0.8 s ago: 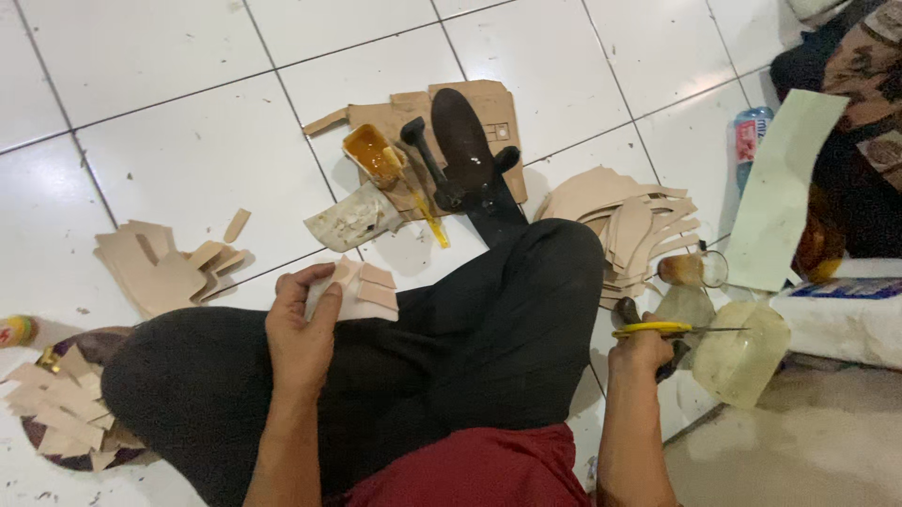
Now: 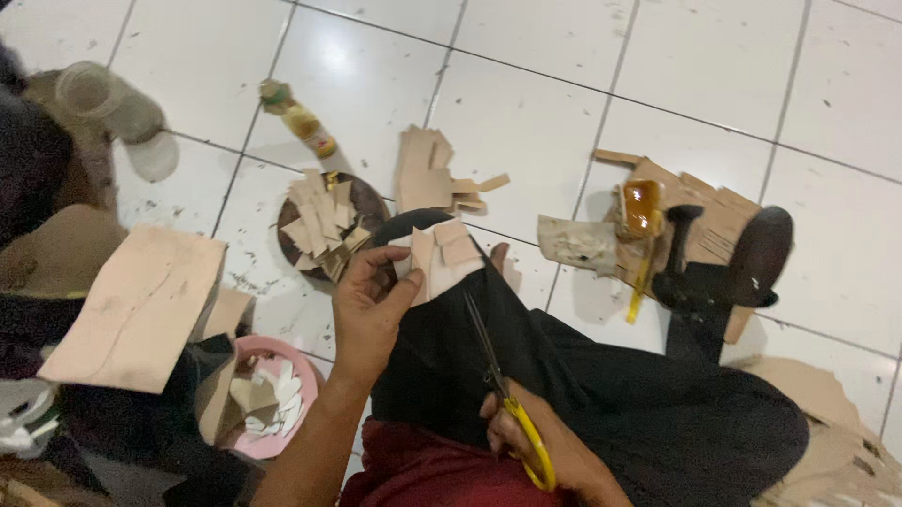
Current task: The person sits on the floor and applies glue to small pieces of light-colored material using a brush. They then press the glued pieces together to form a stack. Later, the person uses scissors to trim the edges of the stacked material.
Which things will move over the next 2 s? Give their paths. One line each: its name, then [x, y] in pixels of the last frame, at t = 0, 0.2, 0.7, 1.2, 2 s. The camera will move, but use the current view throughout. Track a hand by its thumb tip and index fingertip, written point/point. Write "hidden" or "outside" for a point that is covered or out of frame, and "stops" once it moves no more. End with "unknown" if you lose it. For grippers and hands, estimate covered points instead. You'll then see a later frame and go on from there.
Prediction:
yellow-handled scissors: [506, 397] [486, 397] [465, 397] [466, 385] [442, 372]
white sheet with glued beige strips: [440, 258] [435, 261] [432, 274] [435, 284] [423, 301]
left hand: [415, 275]/[405, 257] [401, 282]/[394, 265] [406, 306]/[398, 276] [410, 320]/[401, 287] [398, 341]/[385, 304]
right hand: [497, 412]/[484, 419] [496, 419]/[461, 424] [459, 415]/[441, 419] [460, 395]/[455, 422] [432, 380]/[437, 413]

